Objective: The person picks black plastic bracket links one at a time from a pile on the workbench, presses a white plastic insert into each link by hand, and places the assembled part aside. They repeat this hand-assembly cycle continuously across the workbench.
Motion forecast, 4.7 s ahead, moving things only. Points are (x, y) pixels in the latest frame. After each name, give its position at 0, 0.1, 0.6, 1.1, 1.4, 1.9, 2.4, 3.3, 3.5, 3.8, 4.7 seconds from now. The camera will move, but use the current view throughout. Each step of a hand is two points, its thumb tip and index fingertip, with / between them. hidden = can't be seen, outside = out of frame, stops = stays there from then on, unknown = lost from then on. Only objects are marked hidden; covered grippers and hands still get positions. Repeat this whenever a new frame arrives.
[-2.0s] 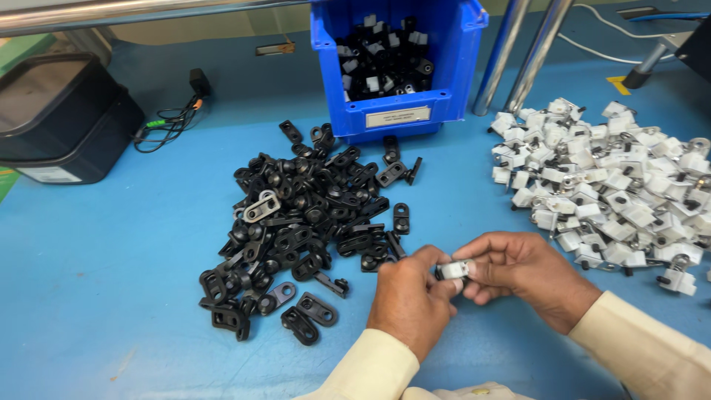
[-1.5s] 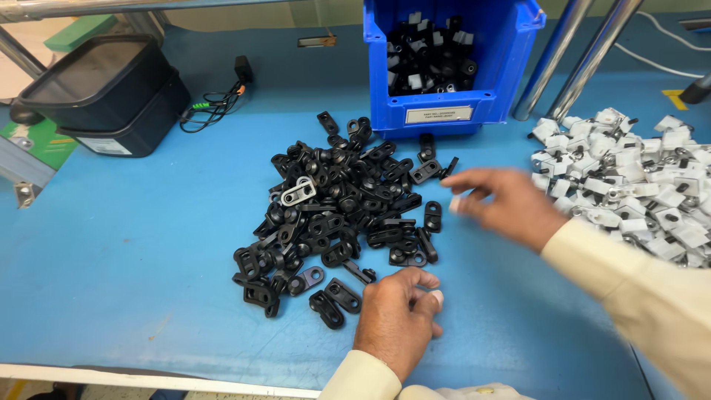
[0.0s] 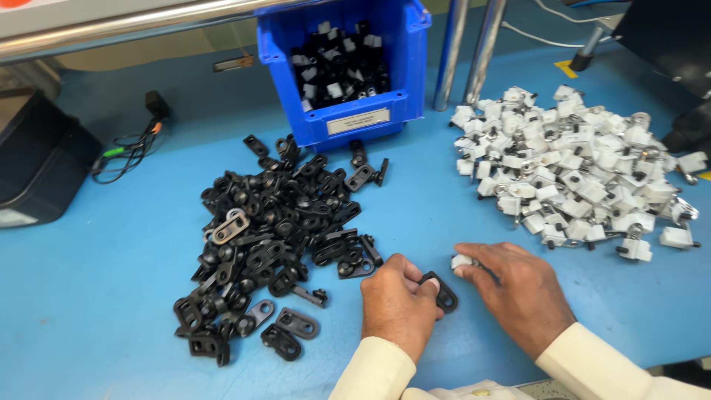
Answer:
black plastic bracket link: (440, 292) (439, 291) (450, 286) (432, 277) (431, 280) (445, 283) (440, 281) (428, 272) (430, 274) (422, 269) (422, 273)
white plastic insert: (462, 263) (458, 265) (446, 262) (444, 270) (441, 280) (439, 265) (439, 260) (428, 260) (428, 260) (426, 263) (422, 269)
left hand: (435, 281)/(424, 281) (431, 283)/(420, 283) (436, 276)/(425, 279) (428, 275)/(426, 286) (422, 271)/(429, 283) (437, 280)/(425, 289) (441, 274)/(433, 292) (442, 275)/(426, 291) (439, 273)/(430, 288) (440, 277)/(438, 289) (429, 284)/(417, 263)
right hand: (464, 274)/(461, 248) (456, 275)/(452, 249) (450, 275)/(450, 254) (448, 282)/(445, 254) (447, 292)/(441, 271) (438, 272)/(435, 251) (440, 261)/(435, 253) (425, 258)/(436, 266) (423, 256)/(435, 265) (425, 255)/(436, 254) (433, 260)/(433, 277)

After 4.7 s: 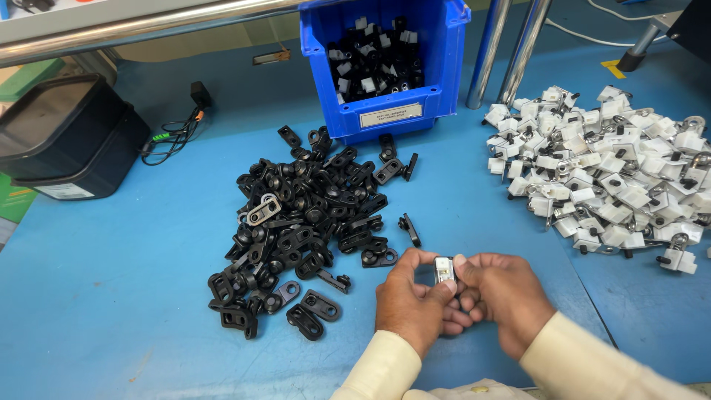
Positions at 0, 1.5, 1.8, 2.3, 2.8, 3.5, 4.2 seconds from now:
black plastic bracket link: (444, 272) (441, 262) (438, 262) (449, 271) (451, 263) (465, 262) (458, 252)
white plastic insert: (444, 269) (439, 259) (435, 260) (445, 264) (449, 261) (465, 269) (460, 256)
left hand: (452, 284)/(441, 262) (452, 274)/(437, 251) (449, 269)/(429, 249) (454, 277)/(430, 258) (446, 261)/(430, 253) (473, 272)/(459, 271) (469, 258)/(456, 262)
right hand: (456, 260)/(455, 277) (462, 263)/(455, 280) (467, 254)/(451, 278) (465, 246)/(459, 267) (459, 254)/(465, 269) (472, 238)/(472, 256) (475, 238)/(469, 259)

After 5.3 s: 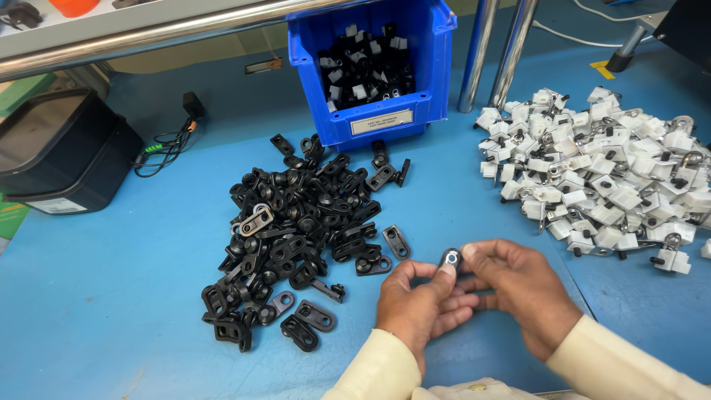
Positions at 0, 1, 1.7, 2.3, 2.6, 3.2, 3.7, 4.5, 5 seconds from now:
black plastic bracket link: (450, 262) (447, 270) (435, 271) hidden hidden hidden hidden hidden hidden
black plastic bracket link: (397, 242) (397, 242) (397, 242) (406, 238) (403, 278) (418, 311) (417, 318) (434, 279) (456, 292)
white plastic insert: hidden hidden hidden hidden hidden (489, 169) (453, 225) (458, 233) (451, 261)
left hand: (448, 267)/(444, 275) (446, 269)/(449, 284) (443, 281)/(435, 270) (395, 299)/(397, 297) (398, 264)/(393, 263) (417, 290)/(409, 292) (419, 299)/(407, 302) (427, 262)/(415, 270) (438, 278)/(428, 274)
right hand: (470, 249)/(463, 263) (473, 275)/(455, 254) (462, 263)/(451, 259) (406, 222)/(405, 206) (408, 260)/(398, 251) (488, 169)/(486, 160) (452, 233)/(444, 210) (461, 242)/(457, 227) (450, 269)/(456, 250)

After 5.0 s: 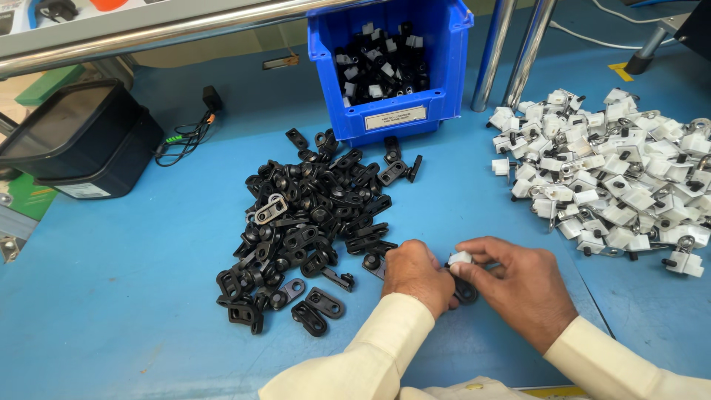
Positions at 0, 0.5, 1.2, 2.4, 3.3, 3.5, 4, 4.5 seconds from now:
black plastic bracket link: (463, 289) (457, 284) (443, 280) (447, 286) (439, 273) (431, 273) (435, 279) (426, 270)
white plastic insert: (460, 260) (460, 265) (455, 279) (444, 263) hidden hidden (429, 270) (425, 266)
left hand: (446, 276)/(436, 272) (453, 277)/(437, 280) (428, 270)/(434, 282) (438, 272)/(441, 287) (444, 275)/(449, 289) (444, 276)/(440, 289) (444, 284)/(432, 264) (435, 281)/(424, 260)
right hand: (459, 267)/(465, 249) (459, 274)/(460, 246) (459, 290)/(449, 268) (448, 262)/(445, 248) (440, 255)/(448, 257) (427, 254)/(439, 261) (438, 262)/(451, 287) (451, 280)/(445, 272)

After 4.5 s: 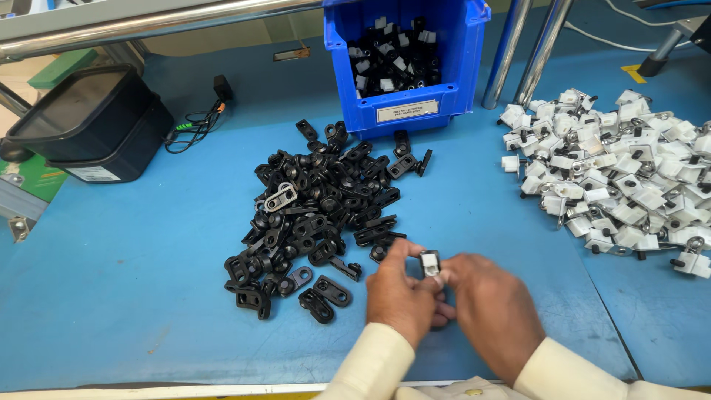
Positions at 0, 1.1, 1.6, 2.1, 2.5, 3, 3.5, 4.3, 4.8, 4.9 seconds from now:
black plastic bracket link: (431, 266) (443, 261) (447, 268) (443, 249) (458, 251) (452, 252) (453, 260) (459, 271) stops
white plastic insert: (430, 262) (439, 256) (443, 264) (440, 248) (455, 251) (450, 252) (454, 262) (453, 275) stops
left hand: (439, 277)/(429, 256) (448, 268)/(435, 249) (448, 276)/(432, 255) (433, 244)/(443, 255) (453, 250)/(462, 262) (450, 254)/(455, 258) (460, 267)/(451, 261) (459, 282)/(446, 270) stops
right hand: (455, 277)/(449, 268) (455, 247)/(448, 267) (456, 261)/(455, 275) (483, 237)/(470, 260) (469, 245)/(464, 264) (474, 244)/(459, 258) (473, 246)/(468, 257) (469, 241)/(467, 268) (459, 250)/(460, 270) (466, 241)/(461, 264)

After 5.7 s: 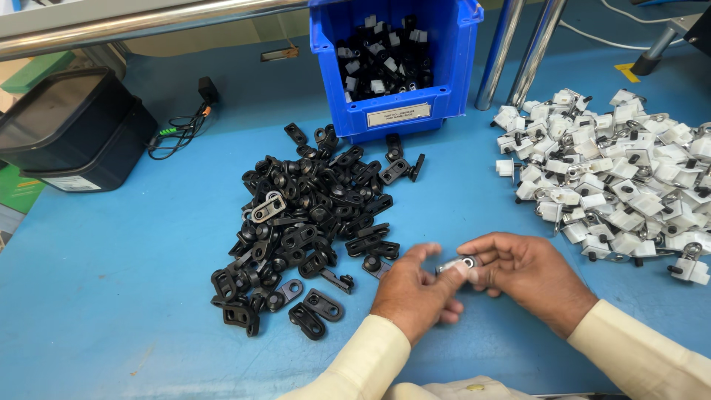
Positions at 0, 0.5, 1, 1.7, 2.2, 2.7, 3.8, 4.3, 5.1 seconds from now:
black plastic bracket link: (418, 167) (418, 167) (418, 167) (428, 277) (440, 283) (440, 284) (461, 282) (448, 272) (449, 264)
white plastic insert: (504, 168) (504, 168) (504, 168) (504, 168) (479, 174) (482, 206) (464, 262) (460, 272) (458, 254)
left hand: (464, 271)/(445, 260) (456, 272)/(451, 262) (420, 303)/(417, 290) (420, 264)/(420, 270) (437, 272)/(426, 270) (434, 275)/(422, 276) (449, 275)/(438, 284) (439, 266)/(442, 279) (474, 273)/(445, 288)
right hand: (469, 270)/(460, 255) (471, 263)/(462, 259) (445, 160)/(435, 148) (464, 228)/(459, 230) (475, 181)/(476, 162) (476, 216)/(481, 195) (462, 275)/(468, 248) (462, 287)/(459, 266) (463, 255)/(455, 246)

